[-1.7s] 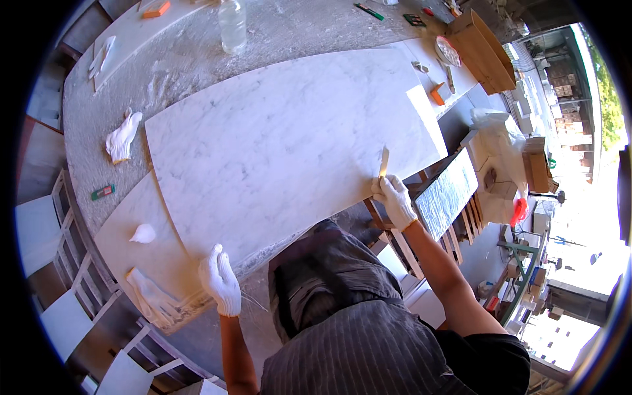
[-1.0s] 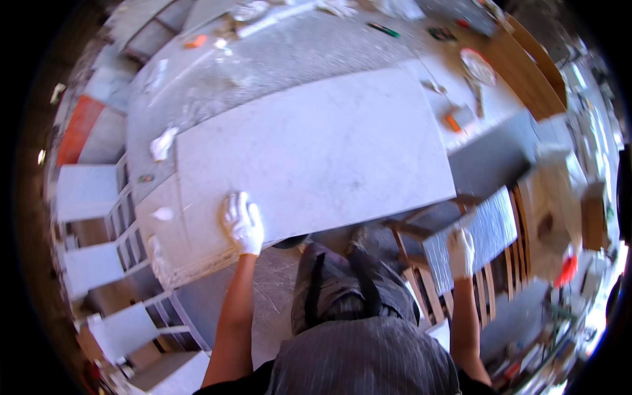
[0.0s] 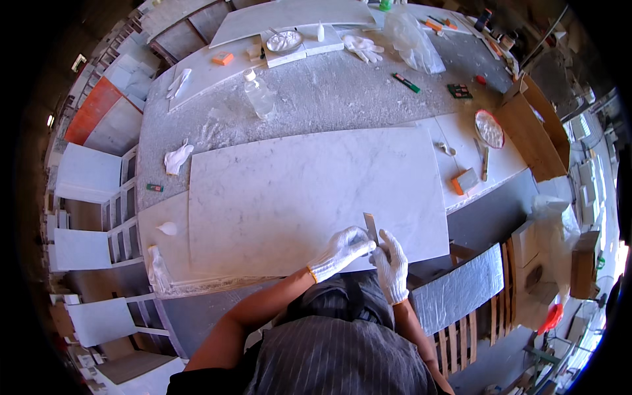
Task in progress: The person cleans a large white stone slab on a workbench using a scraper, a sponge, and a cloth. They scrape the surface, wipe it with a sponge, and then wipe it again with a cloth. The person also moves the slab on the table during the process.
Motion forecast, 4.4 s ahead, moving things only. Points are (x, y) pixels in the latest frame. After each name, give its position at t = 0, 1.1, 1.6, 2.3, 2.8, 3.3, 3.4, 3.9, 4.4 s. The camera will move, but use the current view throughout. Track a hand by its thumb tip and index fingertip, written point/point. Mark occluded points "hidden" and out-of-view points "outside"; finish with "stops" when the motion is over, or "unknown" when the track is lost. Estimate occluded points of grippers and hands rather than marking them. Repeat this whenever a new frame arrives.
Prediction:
flat metal scraper blade: (371, 230) (391, 205) (415, 195) (411, 204) (421, 192) (417, 190) (416, 191) (418, 193) (433, 182)
left hand: (370, 245)/(367, 240) (389, 197)/(384, 211) (399, 214)/(392, 215) (415, 212)/(405, 211) (404, 205)/(397, 205) (421, 196)/(417, 205) (423, 199)/(418, 207) (422, 202)/(412, 205) (404, 203)/(398, 206)
right hand: (376, 251)/(381, 232) (398, 225)/(401, 206) (421, 214)/(423, 196) (420, 220)/(418, 207) (428, 208)/(428, 196) (426, 212)/(426, 193) (425, 212)/(425, 194) (424, 212)/(424, 195) (435, 202)/(438, 184)

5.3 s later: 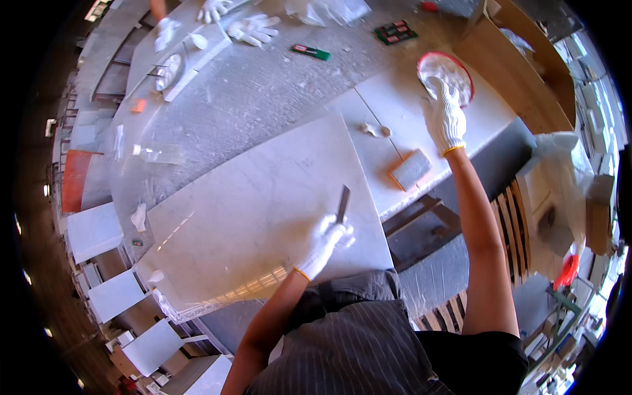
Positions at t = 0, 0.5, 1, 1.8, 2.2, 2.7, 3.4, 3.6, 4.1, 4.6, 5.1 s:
narrow metal putty blade: hidden hidden (364, 176) (345, 204) (349, 202) (350, 205) (347, 205) (342, 215) (352, 199) (349, 204) (352, 194)
right hand: (429, 103)/(434, 83) (436, 84)/(436, 79) (384, 171)/(382, 165) (364, 206)/(361, 199) (365, 205)/(362, 194) (360, 213)/(355, 203) (358, 213)/(356, 203) (357, 219)/(353, 208) (363, 210)/(359, 201) (365, 213)/(360, 201) (362, 209)/(359, 197)

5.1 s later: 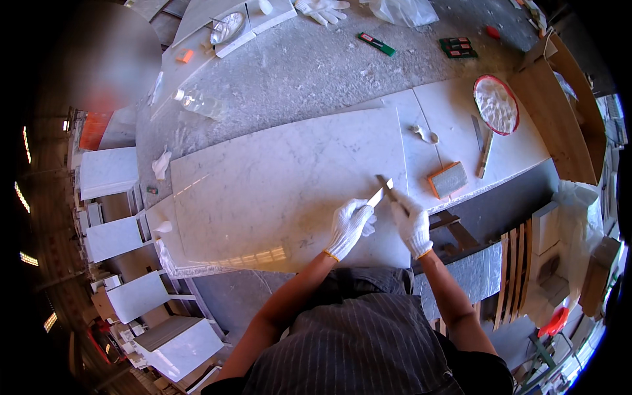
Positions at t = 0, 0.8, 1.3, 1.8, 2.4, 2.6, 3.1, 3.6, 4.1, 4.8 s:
flat metal scraper blade: (379, 195) hidden hidden hidden (367, 197) (365, 191) (403, 172) hidden hidden hidden
narrow metal putty blade: (387, 189) (386, 189) (391, 189) (488, 126) (499, 112) (507, 120) (512, 121) hidden hidden hidden
left hand: (369, 207)/(370, 206) (364, 205)/(365, 196) (359, 205)/(370, 193) (354, 198)/(353, 189) (350, 207)/(352, 203) (349, 204)/(349, 199) (384, 209)/(387, 201) (352, 234)/(351, 225) (342, 249)/(343, 242) (272, 317)/(276, 311)
right hand: (393, 205)/(392, 194) (399, 206)/(397, 192) (398, 207)/(395, 194) (499, 144)/(496, 136) (508, 119)/(513, 113) (508, 131)/(519, 117) (403, 184)/(396, 176) (497, 122)/(496, 115) (501, 105)/(505, 99) (365, 209)/(369, 188)

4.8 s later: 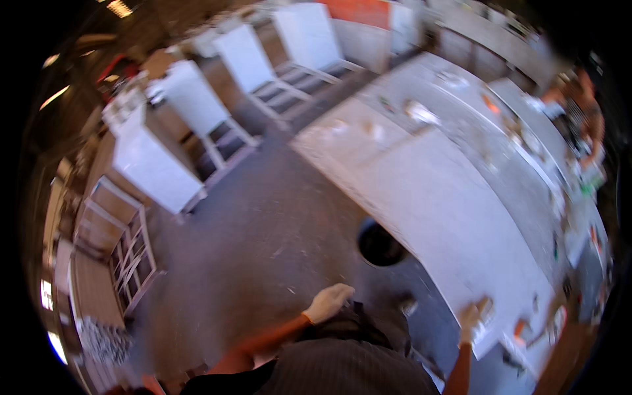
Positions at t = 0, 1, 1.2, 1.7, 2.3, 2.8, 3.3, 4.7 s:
left hand: (354, 292)/(356, 292) (292, 215)/(296, 216) (288, 175)/(293, 177) (326, 136)/(331, 133) (335, 141)/(340, 140) (337, 143)/(341, 143) (341, 146)/(347, 144) (342, 144)/(347, 142)
right hand: (475, 308)/(490, 301) (383, 195)/(391, 181) (375, 195)/(376, 183) (404, 198)/(418, 197) (401, 196)/(414, 195) (400, 195)/(412, 194) (404, 189)/(413, 188) (384, 193)/(402, 193)

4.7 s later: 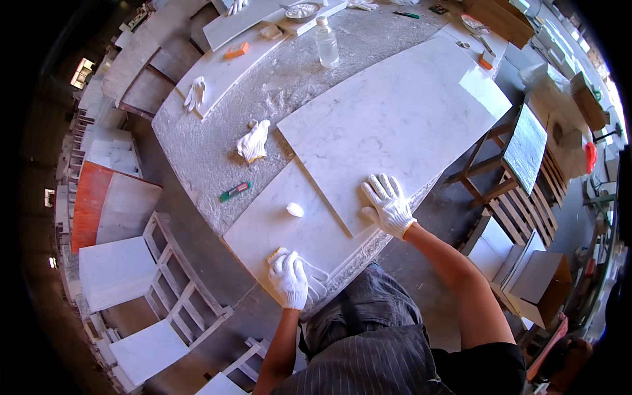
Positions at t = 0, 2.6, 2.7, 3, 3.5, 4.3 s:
left hand: (296, 262)/(293, 255) (298, 264)/(294, 256) (303, 265)/(300, 256) (373, 194)/(369, 178) (356, 140)/(347, 128) (351, 145)/(341, 137)
right hand: (369, 206)/(370, 182) (352, 151)/(348, 132) (350, 150)/(345, 130) (336, 136)/(331, 116) (427, 58)/(430, 49) (441, 45)/(446, 39)

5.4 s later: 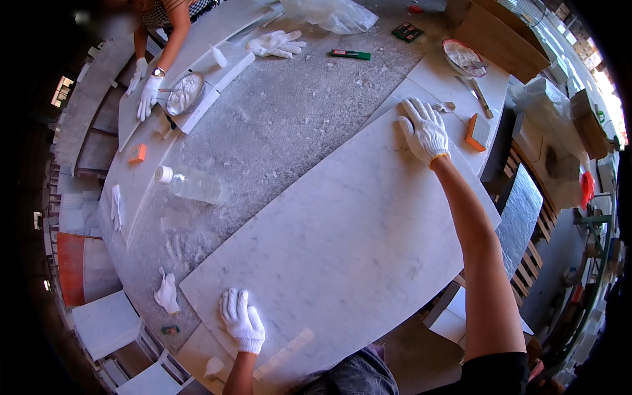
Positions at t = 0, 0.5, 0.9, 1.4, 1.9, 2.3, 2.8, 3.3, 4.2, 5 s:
left hand: (251, 306)/(243, 293) (257, 303)/(248, 290) (257, 301)/(249, 287) (255, 301)/(248, 288) (240, 313)/(235, 303) (239, 312)/(230, 299) (238, 305)/(229, 292) (246, 300)/(239, 290) (264, 354)/(261, 347) (270, 344)/(266, 337)
right hand: (403, 120)/(407, 102) (410, 114)/(414, 97) (381, 158)/(392, 134) (352, 196)/(359, 169) (338, 145)/(345, 120) (339, 141)/(344, 121) (452, 207)/(456, 183) (341, 332)/(349, 308) (279, 368)/(268, 352) (400, 287)/(404, 262)

